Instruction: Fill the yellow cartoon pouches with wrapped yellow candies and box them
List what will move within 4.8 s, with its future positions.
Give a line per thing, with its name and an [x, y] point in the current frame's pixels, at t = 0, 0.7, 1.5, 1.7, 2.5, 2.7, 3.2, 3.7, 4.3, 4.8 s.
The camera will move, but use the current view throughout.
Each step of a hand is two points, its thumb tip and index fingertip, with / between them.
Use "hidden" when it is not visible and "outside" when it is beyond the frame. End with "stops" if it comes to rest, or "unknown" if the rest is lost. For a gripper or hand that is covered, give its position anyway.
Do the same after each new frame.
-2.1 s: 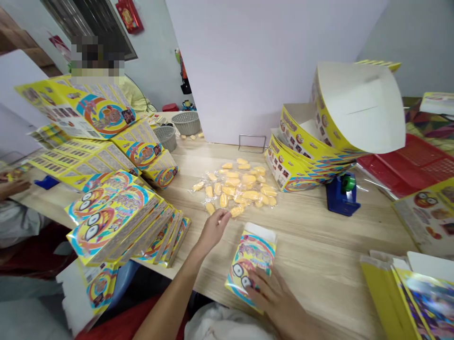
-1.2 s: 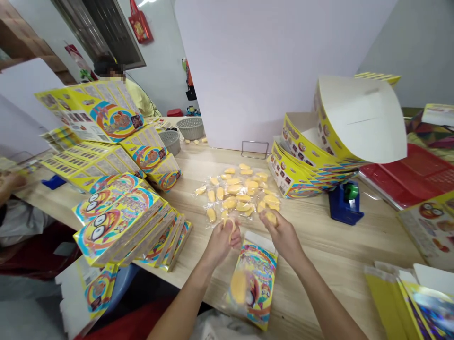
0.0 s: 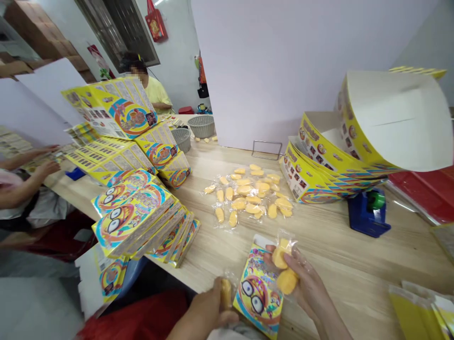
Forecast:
yellow cartoon pouch: [261, 287] [261, 287] [261, 287] [261, 287] [261, 287] [261, 287] [261, 287] [261, 287] [274, 303] [275, 305]
bunch of wrapped yellow candies: [284, 267] [304, 287] [281, 301] [276, 293] [317, 278] [322, 277] [282, 278] [340, 293] [296, 253] [292, 246]
wrapped yellow candy: [226, 293] [234, 259] [239, 250] [259, 265] hidden hidden hidden hidden hidden hidden
left hand: [229, 306]/[222, 278] [240, 270]/[242, 245] [229, 232]/[250, 261] [251, 243]/[268, 240] [248, 201]/[245, 202] [229, 202]/[250, 216] [253, 219]/[273, 239] [281, 244]/[286, 239] [280, 267]/[281, 272] [263, 254]/[266, 231]
right hand: [282, 252]/[275, 246] [299, 269]/[293, 261] [285, 286]/[268, 255] [276, 283]/[267, 268] [322, 268]/[315, 263] [328, 268]/[320, 262] [293, 279]/[285, 257] [346, 271]/[317, 273] [300, 256]/[301, 252] [297, 254]/[297, 251]

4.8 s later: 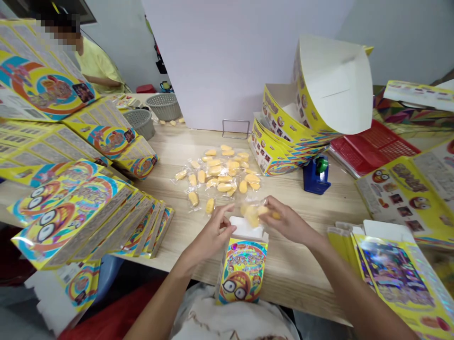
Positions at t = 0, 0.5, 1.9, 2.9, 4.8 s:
bunch of wrapped yellow candies: [257, 213] [265, 217] [257, 235] hidden hidden
left hand: [233, 227]/[235, 205] [238, 229]/[240, 226] [239, 230]/[241, 222] [232, 237]/[231, 236] [232, 250]/[234, 244]
right hand: [261, 219]/[262, 217] [262, 214]/[263, 211] [246, 221]/[250, 222] [258, 238]/[254, 229] [256, 248]/[250, 246]

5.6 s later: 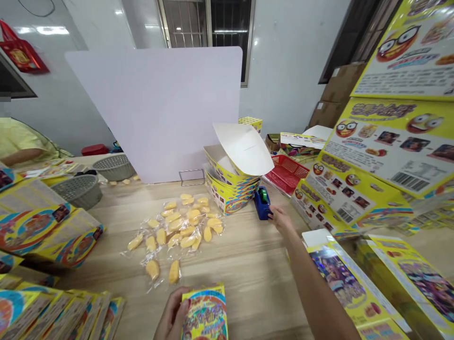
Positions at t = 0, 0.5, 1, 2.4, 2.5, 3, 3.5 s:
yellow cartoon pouch: [206, 316] [195, 336] outside [253, 255] [254, 259] [260, 267] [263, 269]
left hand: [189, 298]/[188, 290] [182, 284]/[185, 280] [191, 297]/[202, 292] [213, 233]/[213, 222] [208, 232]/[209, 222] [217, 259]/[220, 248] [213, 254]/[219, 244]
right hand: [270, 205]/[269, 204] [250, 228]/[249, 230] [203, 316]/[185, 260] [254, 264]/[258, 244] [254, 267]/[257, 247] [276, 188]/[278, 184] [241, 257]/[244, 243]

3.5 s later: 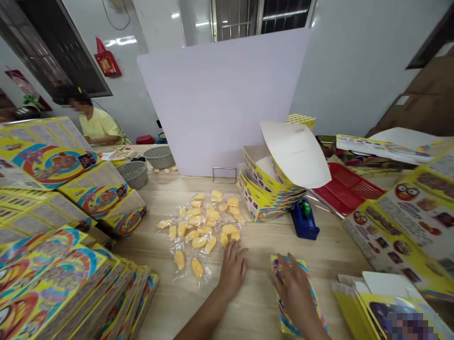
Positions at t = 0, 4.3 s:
yellow and white display box: [293, 157] [217, 324]
left hand: [241, 259]/[248, 250] [186, 323]/[190, 285]
right hand: [273, 272]/[276, 257] outside

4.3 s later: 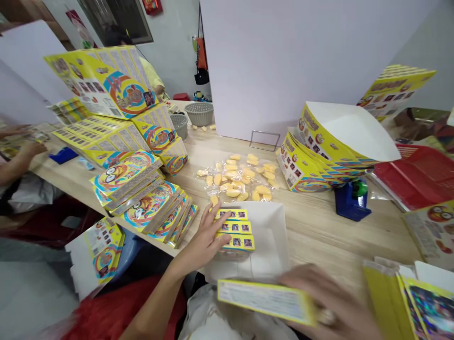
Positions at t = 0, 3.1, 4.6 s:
yellow and white display box: [255, 241] [252, 233] [251, 264]
yellow cartoon pouch: [266, 302] [244, 265] [224, 284]
left hand: [229, 234]/[231, 214] [220, 237]/[202, 224] [274, 241]/[255, 169]
right hand: [293, 316]/[282, 288] [237, 269]/[238, 240] [298, 218]/[294, 190]

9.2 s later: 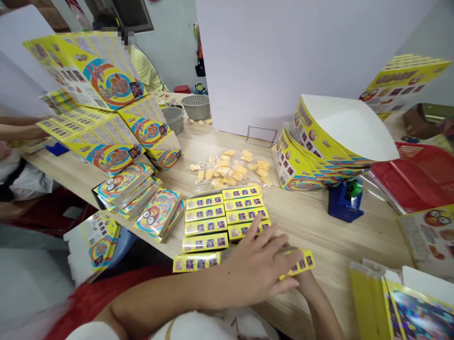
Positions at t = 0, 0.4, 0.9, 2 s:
yellow and white display box: [228, 241] [228, 241] [228, 241] [230, 219]
yellow cartoon pouch: [291, 264] [251, 243] [251, 243] [251, 233]
left hand: [299, 289]/[303, 253] [248, 270]/[246, 221] [234, 266]/[245, 235] [206, 243]/[193, 212]
right hand: [268, 251]/[260, 236] [290, 231]/[285, 216] [239, 213]/[240, 195] [250, 197]/[252, 189]

